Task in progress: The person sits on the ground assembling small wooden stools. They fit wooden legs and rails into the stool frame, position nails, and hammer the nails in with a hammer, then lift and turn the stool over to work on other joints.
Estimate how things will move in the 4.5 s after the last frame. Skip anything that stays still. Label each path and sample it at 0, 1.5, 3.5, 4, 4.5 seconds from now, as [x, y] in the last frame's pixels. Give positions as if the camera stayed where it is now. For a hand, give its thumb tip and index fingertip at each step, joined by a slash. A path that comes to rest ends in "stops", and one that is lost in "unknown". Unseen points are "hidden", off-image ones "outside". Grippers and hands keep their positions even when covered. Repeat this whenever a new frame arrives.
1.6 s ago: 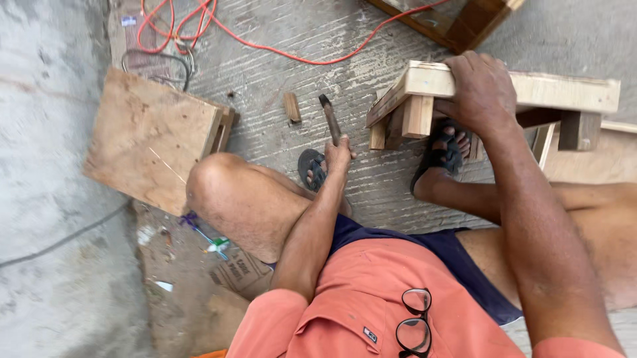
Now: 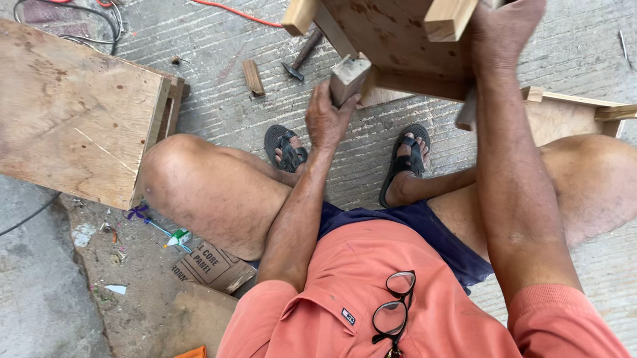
small wooden stool with blue-printed rail: [398, 45] [414, 51] hidden hidden [411, 62]
grey wooden plank: hidden [448, 89] hidden hidden [403, 92]
left hand: [362, 97]/[334, 82] [451, 115]/[437, 71] [224, 166]/[222, 157] [241, 174]/[241, 172] [220, 140]/[218, 141]

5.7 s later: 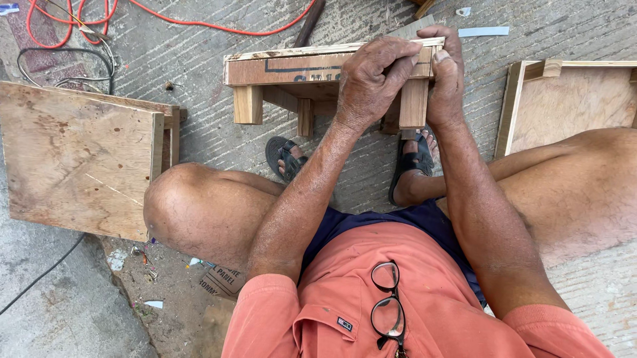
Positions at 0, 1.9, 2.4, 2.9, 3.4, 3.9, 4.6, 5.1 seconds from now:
small wooden stool with blue-printed rail: [328, 80] [365, 41] [420, 96] [406, 99] [342, 76] [339, 72] [344, 75] [337, 78]
wooden-handled hammer: [310, 24] [310, 24] [328, 49] [314, 56] [72, 128] [236, 106] [323, 148] [366, 107]
left hand: [416, 63]/[416, 48] [265, 166]/[259, 161] [304, 90]/[300, 80] [284, 80]/[288, 71] [147, 110]/[110, 84] [295, 106]/[286, 77] [299, 154]/[316, 125] [360, 162]/[354, 113]
right hand: [440, 59]/[425, 37] [480, 30]/[481, 24] [525, 82]/[527, 76] [491, 76]/[493, 71] [432, 67]/[428, 63] [415, 62]/[416, 57] [422, 64]/[424, 66] [409, 71]/[411, 69]

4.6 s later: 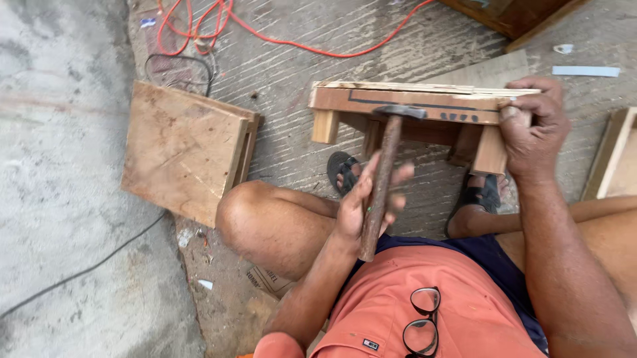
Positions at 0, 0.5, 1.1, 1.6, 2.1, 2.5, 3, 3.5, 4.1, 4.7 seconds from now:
small wooden stool with blue-printed rail: [418, 109] [411, 112] [410, 113] [411, 108] [410, 106] [412, 110] [411, 110] [407, 115] [409, 112] [404, 116]
wooden-handled hammer: [384, 174] [471, 145] [444, 124] [427, 148] [481, 123] [428, 144] [441, 133] [386, 116] [294, 335] [436, 159]
small metal nail: [510, 101] [506, 106] [505, 105] [502, 122] stops
left hand: [364, 180]/[383, 154] [426, 200]/[426, 151] [401, 193]/[393, 144] [397, 193]/[390, 153] [396, 191]/[404, 137] [371, 191]/[372, 162] [385, 203]/[389, 172] [363, 223]/[368, 220] [299, 275]/[316, 233] [386, 209]/[380, 204]
right hand: [505, 108]/[507, 109] [489, 113]/[492, 112] [488, 115]/[487, 108] [523, 109]/[499, 90] [519, 109]/[497, 92] [521, 115]/[498, 92] [520, 117]/[498, 99] [507, 121]/[492, 95] [514, 117]/[494, 99] [503, 122]/[487, 103]

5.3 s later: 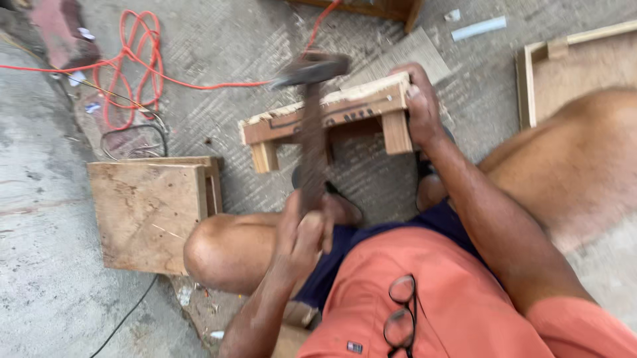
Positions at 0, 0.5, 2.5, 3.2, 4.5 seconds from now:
small wooden stool with blue-printed rail: [328, 115] [329, 123] hidden [344, 168] [345, 171]
wooden-handled hammer: [313, 134] [348, 174] hidden hidden hidden
left hand: [318, 211]/[326, 194] [337, 224]/[340, 221] [337, 235]/[337, 215] [321, 240]/[332, 215] [331, 230]/[332, 208]

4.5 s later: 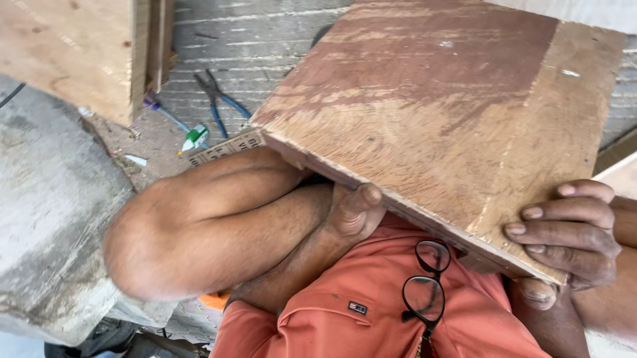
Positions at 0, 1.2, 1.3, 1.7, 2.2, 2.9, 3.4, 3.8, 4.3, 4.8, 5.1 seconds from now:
small wooden stool with blue-printed rail: [448, 129] [419, 130] [415, 131] [417, 128] [414, 133] [450, 106] [482, 82] [485, 78] [507, 55] [509, 49] [503, 40]
grey wooden plank: hidden hidden hidden hidden [330, 169] [409, 115] [404, 104] [402, 105] [404, 107] [391, 141] [280, 121]
left hand: [374, 195]/[376, 144] [366, 158]/[371, 117] [366, 155]/[371, 116] [378, 132]/[382, 125] [387, 137]/[398, 106] [391, 139]/[382, 115] [368, 145]/[370, 105] [367, 144]/[376, 100] [371, 138]/[382, 107] [363, 152]/[383, 129] [235, 156]/[261, 111]
right hand: [530, 281]/[520, 247] [518, 262]/[520, 213] [517, 260]/[518, 211] [528, 255]/[527, 201] [543, 240]/[539, 183] [619, 171]/[600, 120] outside/[626, 111] outside/[623, 97] outside outside outside

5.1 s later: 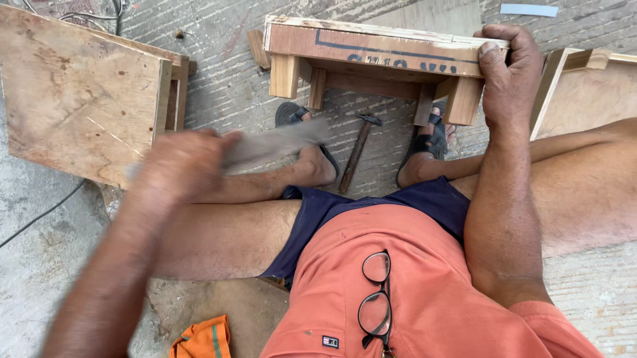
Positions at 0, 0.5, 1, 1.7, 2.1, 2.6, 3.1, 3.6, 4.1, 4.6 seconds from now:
small wooden stool with blue-printed rail: [378, 58] [375, 53] [379, 51] [363, 102] [366, 97] [365, 95] [377, 78] [389, 50] [385, 41] [374, 43]
grey wooden plank: [254, 149] [226, 118] [250, 126] stops
left hand: [218, 165]/[235, 135] [218, 159]/[202, 130] [228, 161]/[220, 144] [334, 130]/[329, 66] [341, 111]/[329, 77] [345, 109]/[333, 73] [335, 110]/[327, 45] [299, 88]/[284, 71] [300, 80]/[287, 63] [290, 75]/[290, 62]
right hand: [488, 46]/[488, 35] [436, 76]/[463, 25] [406, 73]/[416, 21] [384, 126]/[377, 83] [384, 126]/[376, 81] [388, 122]/[380, 77] [396, 99]/[384, 53] [423, 61]/[412, 21] [376, 73]/[367, 18] [373, 68]/[361, 21]

